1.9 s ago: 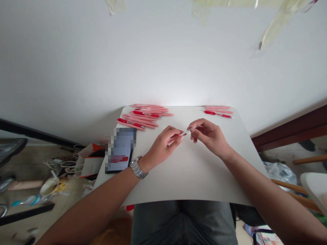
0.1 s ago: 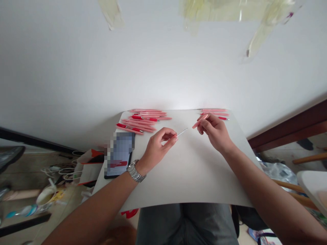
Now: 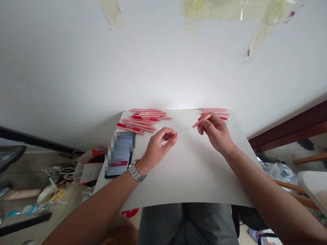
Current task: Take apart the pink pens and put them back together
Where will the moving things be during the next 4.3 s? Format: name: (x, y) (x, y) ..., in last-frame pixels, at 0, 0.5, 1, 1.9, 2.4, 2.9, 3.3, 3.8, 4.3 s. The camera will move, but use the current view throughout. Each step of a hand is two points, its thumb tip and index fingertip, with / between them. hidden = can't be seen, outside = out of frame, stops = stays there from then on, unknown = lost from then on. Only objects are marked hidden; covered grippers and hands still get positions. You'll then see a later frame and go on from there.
pink pen: (201, 120) (198, 123) (186, 131) (182, 135) stops
right hand: (203, 119)/(203, 124) (201, 121)/(199, 125) (193, 130)/(190, 130) (187, 138)/(185, 133) (187, 138)/(186, 135) (187, 140)/(185, 132) (189, 138)/(186, 136) (187, 137)/(188, 139) (187, 135)/(187, 134)

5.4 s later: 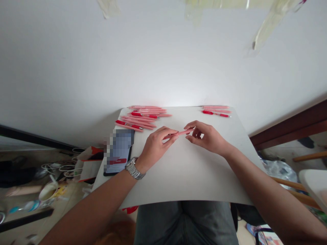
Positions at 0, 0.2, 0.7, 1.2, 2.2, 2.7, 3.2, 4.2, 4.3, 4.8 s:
left hand: (177, 137)/(179, 134) (177, 137)/(180, 134) (178, 137)/(179, 134) (177, 138)/(179, 134) (176, 136)/(178, 134) (176, 135)/(178, 134) (177, 136)/(178, 135) (175, 134)/(176, 129) (173, 131)/(173, 126) (173, 131)/(174, 129)
right hand: (188, 137)/(185, 131) (189, 135)/(187, 134) (188, 138)/(186, 130) (188, 136)/(186, 135) (189, 133)/(189, 133) (188, 134)/(188, 132) (188, 134)/(189, 136) (189, 131)/(188, 131) (191, 129)/(190, 128) (191, 132)/(188, 129)

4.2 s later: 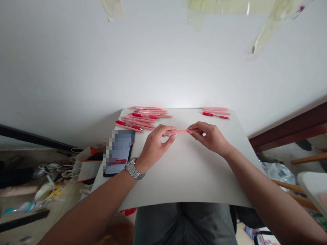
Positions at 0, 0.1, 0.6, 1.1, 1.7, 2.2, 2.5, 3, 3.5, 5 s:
pink pen: (182, 131) (182, 128) (181, 130) (180, 135) (179, 139) stops
left hand: (175, 135)/(176, 130) (173, 132)/(174, 127) (174, 133)/(174, 131) (177, 137)/(178, 135) (172, 132)/(168, 121) (174, 133)/(169, 121) (175, 133)/(172, 122) (175, 132)/(173, 123) (174, 132)/(172, 123) (173, 132)/(169, 120)
right hand: (190, 133)/(188, 132) (191, 130)/(190, 130) (191, 133)/(188, 131) (186, 140)/(181, 136) (182, 141)/(178, 144) (179, 141)/(175, 142) (178, 142)/(175, 143) (178, 141)/(174, 141) stops

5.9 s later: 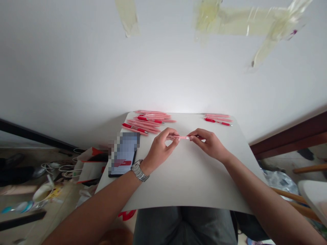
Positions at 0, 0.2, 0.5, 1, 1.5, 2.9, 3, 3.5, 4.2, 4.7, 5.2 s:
pink pen: (183, 137) (183, 137) (183, 137) (184, 139) (207, 123) (212, 123) (212, 123) (212, 123) (218, 125) stops
left hand: (179, 139)/(179, 136) (178, 137)/(177, 137) (178, 138)/(178, 136) (180, 141)/(181, 138) (180, 144)/(182, 139) (179, 143)/(181, 142) (179, 143)/(181, 142) (179, 143)/(181, 143) stops
right hand: (191, 138)/(188, 138) (192, 138)/(188, 137) (191, 139)/(188, 137) (191, 140)/(187, 140) (210, 125)/(208, 125) (216, 124)/(214, 123) (216, 124)/(214, 122) (216, 123)/(214, 123) (195, 132)/(200, 134) (192, 136)/(196, 138) (192, 136)/(196, 138)

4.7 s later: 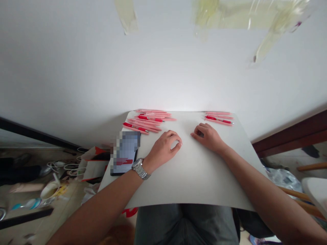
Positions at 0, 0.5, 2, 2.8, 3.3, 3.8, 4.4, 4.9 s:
red pen with clear barrel: (151, 118) (151, 118) (151, 118) (151, 118) (150, 118) (150, 118) (152, 118) (190, 114)
left hand: (181, 143)/(182, 143) (180, 142)/(182, 143) (150, 114)/(151, 114) (138, 117)/(141, 114) (140, 118)/(142, 116) (141, 119)/(141, 117) (141, 118)/(140, 115) (177, 120)/(171, 120)

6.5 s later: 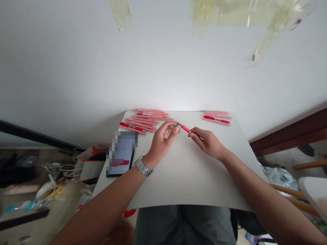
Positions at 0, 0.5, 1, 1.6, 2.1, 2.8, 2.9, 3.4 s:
red pen with clear barrel: (191, 133) (190, 135) (195, 138) stops
left hand: (180, 128)/(180, 126) (180, 130)/(179, 128) (184, 134)/(183, 133) (185, 135)/(187, 134) (185, 135)/(186, 134) stops

